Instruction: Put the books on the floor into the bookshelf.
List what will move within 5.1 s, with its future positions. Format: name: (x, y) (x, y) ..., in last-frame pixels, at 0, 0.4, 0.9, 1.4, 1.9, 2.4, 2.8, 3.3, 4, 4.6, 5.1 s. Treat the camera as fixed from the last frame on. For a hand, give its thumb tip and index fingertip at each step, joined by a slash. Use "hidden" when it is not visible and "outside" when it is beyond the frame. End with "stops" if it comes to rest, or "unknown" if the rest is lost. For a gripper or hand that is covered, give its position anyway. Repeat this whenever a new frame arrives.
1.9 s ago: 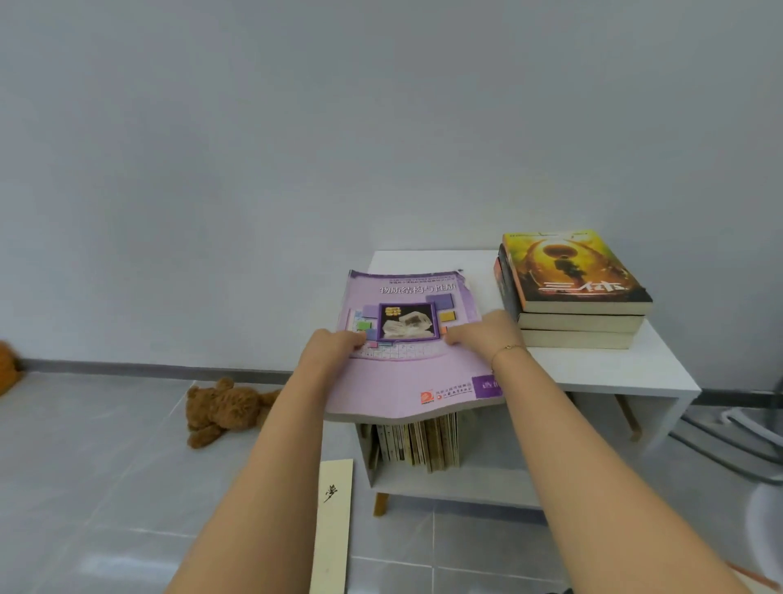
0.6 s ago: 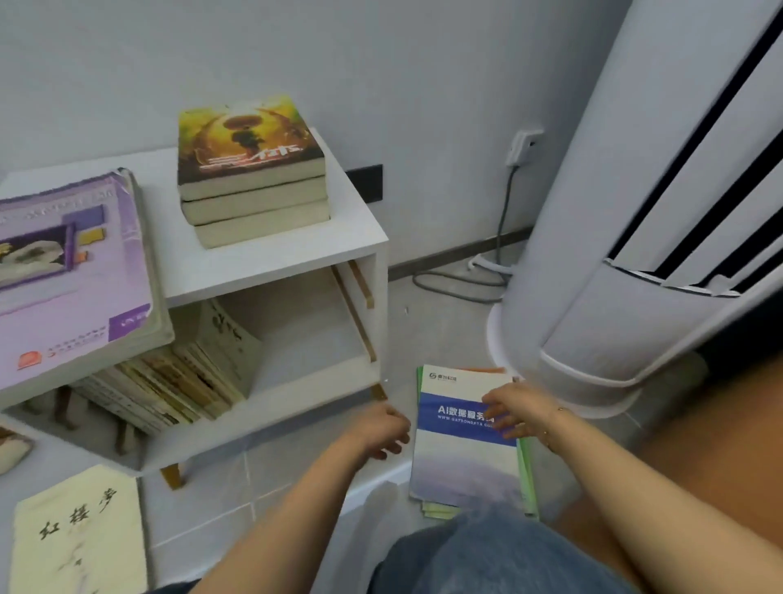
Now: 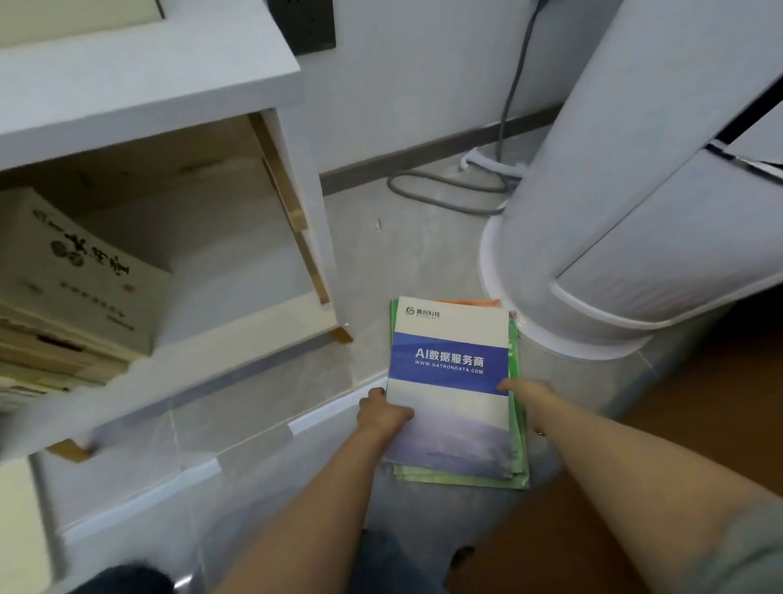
stack of booklets with blue and white cover: (453, 389) (452, 388) (445, 399) (454, 393) (592, 261) hidden hidden hidden hidden hidden hidden
left hand: (413, 412)/(388, 397) (419, 392)/(401, 395) (403, 416)/(384, 411) (400, 402)/(394, 390) (463, 259)/(436, 238) unknown
right hand: (489, 392)/(506, 396) (475, 392)/(491, 401) (465, 388)/(474, 398) (476, 386)/(470, 384) (605, 284)/(575, 261) unknown

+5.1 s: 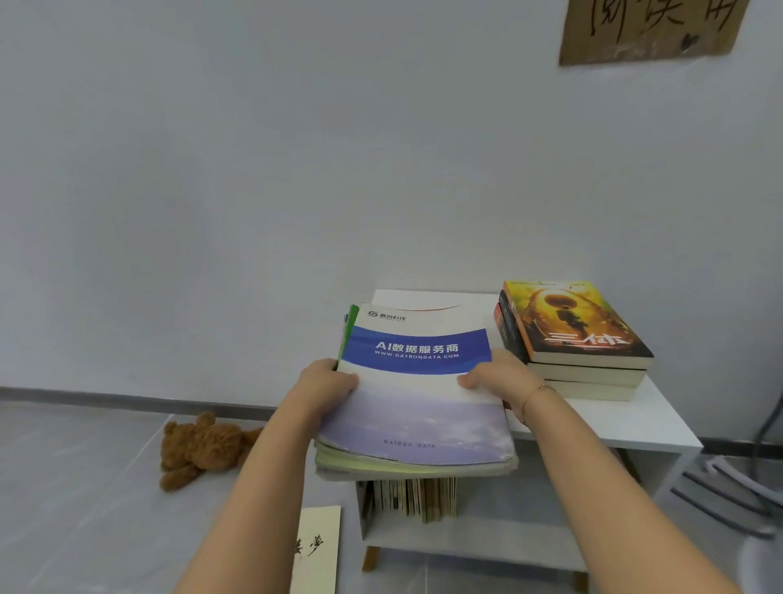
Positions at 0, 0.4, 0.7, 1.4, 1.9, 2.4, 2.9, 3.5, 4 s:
stack of booklets with blue and white cover: (414, 386) (414, 387) (413, 406) (397, 371) (431, 306) (436, 304) (433, 311) outside outside
left hand: (354, 377)/(358, 377) (374, 383)/(366, 403) (369, 402)/(360, 428) (335, 376)/(338, 395) (377, 317)/(362, 299) (393, 320)/(369, 303) (386, 324)/(366, 310) (470, 564)/(459, 579) outside
right hand: (459, 382)/(460, 371) (448, 377)/(470, 369) (451, 391)/(459, 388) (438, 366)/(442, 357) (464, 327)/(481, 296) (466, 331)/(487, 300) (468, 336)/(490, 303) outside/(566, 575) outside

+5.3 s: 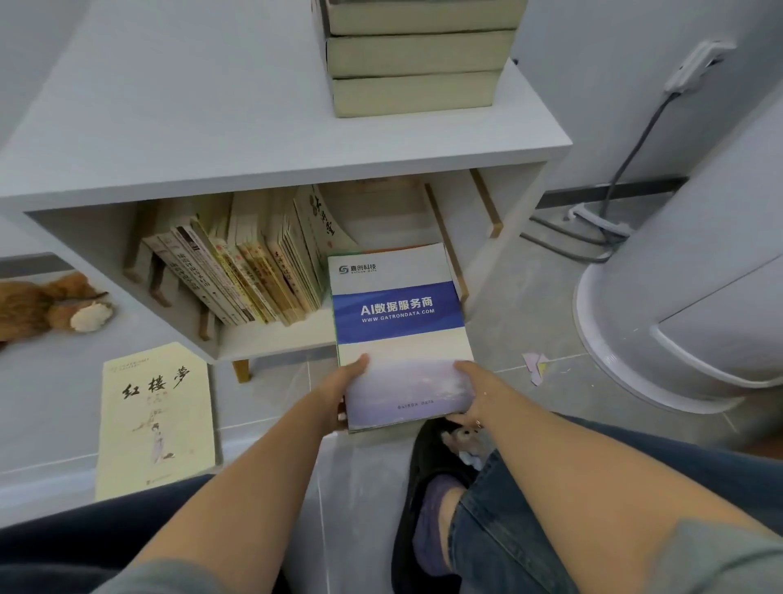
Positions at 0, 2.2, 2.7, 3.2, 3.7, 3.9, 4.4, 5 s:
stack of booklets with blue and white cover: (399, 333) hidden (388, 272) (391, 262) (393, 259) (392, 257) (385, 257) (385, 257)
row of thin paperback books: (245, 260) hidden (229, 235) (226, 237) (224, 229) (217, 227) (247, 268) (248, 279)

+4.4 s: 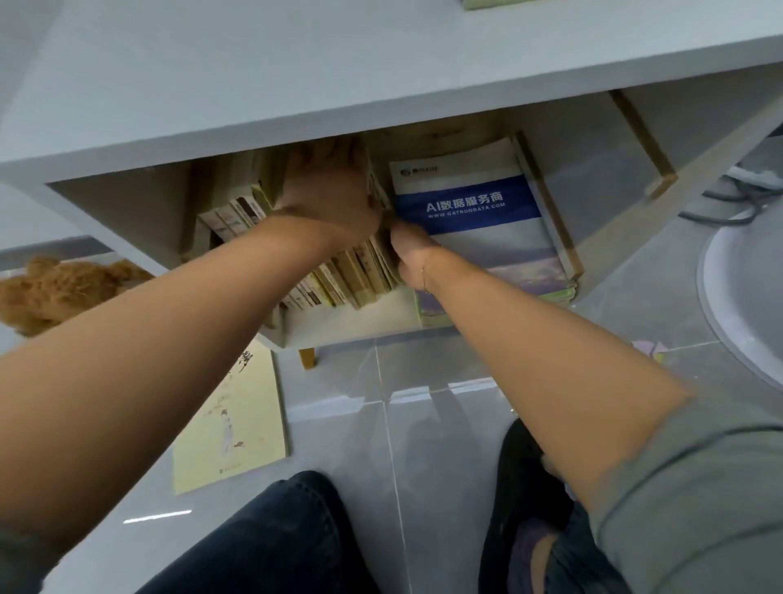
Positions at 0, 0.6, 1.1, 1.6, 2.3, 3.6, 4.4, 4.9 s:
row of thin paperback books: (312, 245) (314, 257) (318, 261) (317, 251) (320, 249) stops
left hand: (369, 199)/(354, 136) (386, 197)/(372, 142) (326, 256)/(362, 161) (342, 233)/(306, 175) (285, 245)/(317, 137) (141, 462)/(164, 397) outside outside
right hand: (379, 217)/(371, 232) (379, 213)/(366, 228) (346, 299)/(368, 216) (342, 283)/(367, 191) (354, 270)/(364, 210) (249, 364)/(249, 330) outside outside

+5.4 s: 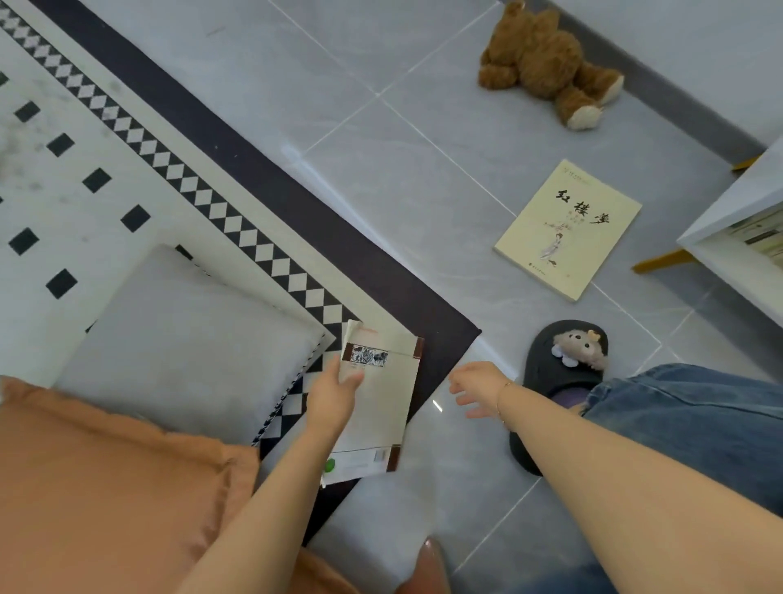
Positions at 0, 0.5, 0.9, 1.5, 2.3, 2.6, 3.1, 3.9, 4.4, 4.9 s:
pale yellow book with calligraphy title: (568, 229) (568, 229) (568, 229) (568, 229) (565, 230) (561, 187) outside outside outside outside
cream book with brown corner marks: (369, 402) (480, 335) (552, 303) (619, 253) (641, 251) (679, 218) outside outside outside outside
left hand: (357, 369)/(357, 362) (473, 308)/(491, 317) (498, 274)/(519, 292) (524, 239)/(500, 226) (544, 257)/(533, 238) (545, 251)/(548, 227) outside outside outside outside
right hand: (452, 382)/(450, 382) (522, 293)/(466, 307) (583, 252)/(523, 262) (641, 250)/(634, 247) (650, 239)/(650, 232) (697, 196)/(677, 194) outside outside outside outside

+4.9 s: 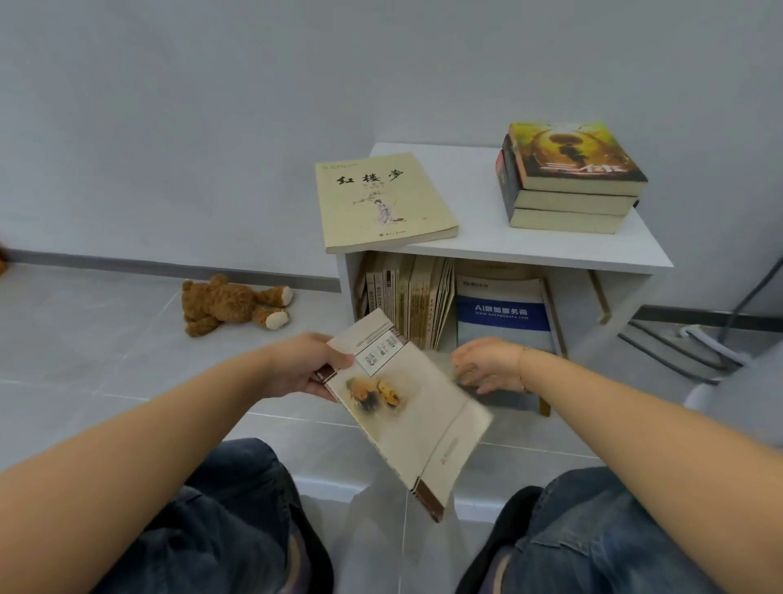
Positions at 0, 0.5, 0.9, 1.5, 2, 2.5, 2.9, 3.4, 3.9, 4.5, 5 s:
row of thin paperback books: (410, 298) (404, 303) (401, 304) (399, 299) (409, 305) (428, 302) (441, 316) (442, 310) (418, 311) (408, 306) (402, 302)
cream book with brown corner marks: (406, 410) (366, 379) (358, 389) (360, 387) (364, 382) (402, 327) (429, 300) (422, 302) (408, 315) hidden hidden
left hand: (352, 365)/(356, 359) (345, 350)/(349, 349) (338, 358)/(343, 357) (339, 355)/(345, 353) (340, 348)/(347, 350) (388, 302)/(392, 297) (398, 335)/(414, 295) (411, 300)/(418, 292) (427, 293)/(424, 278) (400, 313)/(400, 254) (399, 288)/(394, 257)
right hand: (452, 364)/(448, 361) (404, 275)/(430, 281) (399, 267)/(409, 275) (387, 256)/(401, 274) (407, 274)/(418, 276) (432, 296)/(472, 283) (445, 300)/(487, 293) (445, 307)/(490, 291) (442, 283)/(444, 292) (388, 345)/(446, 297) (397, 323)/(446, 281)

